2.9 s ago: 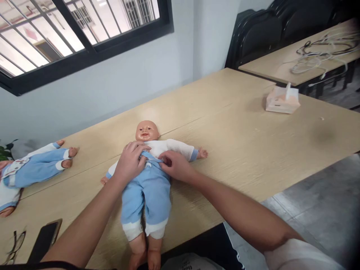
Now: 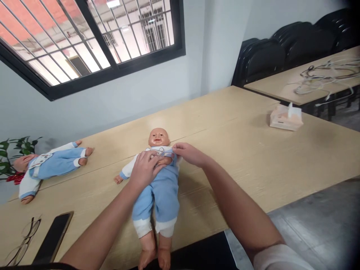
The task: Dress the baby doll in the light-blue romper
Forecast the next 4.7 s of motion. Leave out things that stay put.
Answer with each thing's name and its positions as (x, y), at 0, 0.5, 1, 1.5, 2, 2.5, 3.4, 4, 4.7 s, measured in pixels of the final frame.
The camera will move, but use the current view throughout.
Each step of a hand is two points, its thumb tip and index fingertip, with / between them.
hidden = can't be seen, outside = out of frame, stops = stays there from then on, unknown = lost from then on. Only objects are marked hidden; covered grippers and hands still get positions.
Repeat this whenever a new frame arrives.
baby doll: (158, 170) (160, 171) (162, 171) (163, 173) (158, 171) (160, 172) (157, 166) (147, 175) (148, 177)
light-blue romper: (157, 187) (159, 188) (160, 190) (155, 189) (151, 187) (156, 187) (150, 180) (141, 191) (146, 190)
left hand: (164, 164)/(162, 158) (172, 159)/(170, 153) (175, 172)/(177, 167) (152, 171)/(146, 161) (149, 158)/(139, 148) (190, 179)/(196, 181) (135, 211)/(136, 206) (133, 223)/(136, 221) (152, 257)/(155, 243)
right hand: (171, 150)/(174, 155) (174, 147)/(177, 151) (176, 145)/(178, 150) (175, 146)/(177, 151) (178, 158)/(187, 160) (176, 148)/(172, 155) (138, 250)/(140, 240) (136, 254)/(128, 248) (171, 219)/(170, 217)

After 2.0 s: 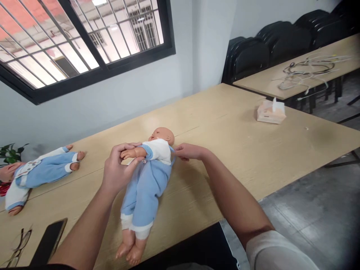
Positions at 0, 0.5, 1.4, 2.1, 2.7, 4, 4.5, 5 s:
baby doll: (152, 170) (154, 170) (153, 164) (143, 172) (144, 175) hidden (152, 174) (153, 172)
light-blue romper: (146, 186) (152, 185) (145, 179) (135, 190) (140, 189) (148, 193) stops
left hand: (142, 157)/(132, 148) (183, 176)/(190, 176) (132, 211)/(132, 206) (130, 223)/(133, 221) (150, 254)/(152, 240) unknown
right hand: (172, 156)/(181, 158) (169, 146)/(167, 154) (135, 249)/(138, 239) (134, 252)/(126, 248) (167, 216)/(167, 214) unknown

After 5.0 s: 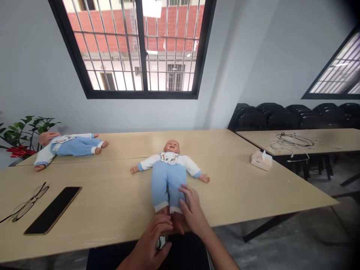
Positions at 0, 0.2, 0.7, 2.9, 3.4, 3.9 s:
baby doll: (169, 170) (169, 170) (169, 167) (219, 136) stops
light-blue romper: (169, 178) (169, 178) (169, 178) (216, 138) stops
left hand: (168, 242)/(173, 228) (147, 213)/(149, 209) (131, 194)/(132, 198) unknown
right hand: (181, 199)/(178, 190) (178, 208)/(174, 193) (151, 233)/(147, 208) (198, 135)/(200, 136) (196, 159)/(197, 156) (197, 159)/(198, 158)

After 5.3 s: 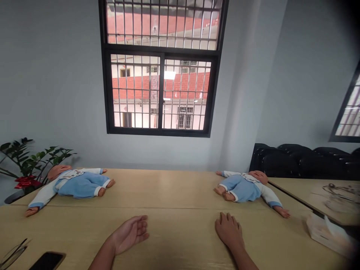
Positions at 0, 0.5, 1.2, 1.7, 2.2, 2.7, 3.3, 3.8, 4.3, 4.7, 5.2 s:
baby doll: (246, 186) (246, 186) (246, 186) (246, 186) (242, 185) (240, 185) (223, 188) (198, 207) (181, 237) (180, 235) (177, 242)
light-blue romper: (242, 188) (242, 188) (242, 188) (242, 188) (239, 186) (237, 187) (220, 191) (194, 212) (183, 260) (182, 263) outside
left hand: (144, 216)/(146, 217) (144, 215)/(147, 217) (143, 215)/(146, 216) (144, 216)/(146, 216) (143, 215)/(147, 216) (144, 216)/(147, 216) (143, 216)/(146, 217) (142, 212)/(142, 212) (150, 221)/(153, 221) (168, 216)/(169, 207) (157, 233)/(153, 232)
right hand: (220, 219)/(222, 215) (220, 219)/(222, 214) (220, 219)/(222, 214) (229, 203)/(238, 200) (221, 195)/(222, 190) (222, 195)/(223, 194) (209, 208)/(206, 206) outside/(197, 267) outside (196, 268)/(186, 255) (164, 218)/(164, 220)

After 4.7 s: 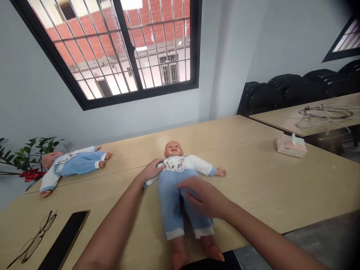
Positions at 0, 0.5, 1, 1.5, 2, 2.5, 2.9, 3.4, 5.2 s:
baby doll: (177, 176) (175, 181) (175, 183) (174, 184) (176, 184) (177, 189) (177, 189) (180, 194) (169, 175)
light-blue romper: (181, 191) (181, 198) (182, 201) (181, 202) (182, 201) (181, 207) (179, 211) (184, 214) hidden
left hand: (165, 166)/(165, 160) (158, 180)/(155, 180) (152, 223)/(156, 191) (154, 198)/(153, 189) (157, 205)/(160, 201) (177, 165)/(182, 161) (178, 167)/(183, 168) (185, 173)/(185, 172) (177, 164)/(175, 158)
right hand: (187, 193)/(178, 188) (161, 169)/(163, 170) (163, 172)/(161, 172) (161, 165)/(159, 166) (182, 161)/(177, 161) (185, 166)/(182, 168) (189, 164)/(189, 171) (219, 204)/(221, 209) unknown

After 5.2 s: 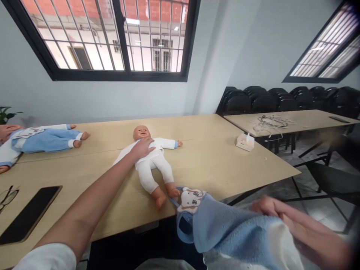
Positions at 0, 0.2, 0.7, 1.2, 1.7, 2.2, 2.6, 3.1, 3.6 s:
light-blue romper: hidden (213, 200) (144, 174) (147, 130) (155, 174) (156, 175) (155, 176) (156, 172) (158, 168)
left hand: (158, 147)/(157, 141) (179, 172)/(181, 150) (124, 132)/(135, 124) (114, 128)/(120, 120) (135, 168)/(141, 164) (150, 164)/(148, 152) (144, 161)/(143, 162) (143, 157)/(145, 156) (140, 153)/(145, 149)

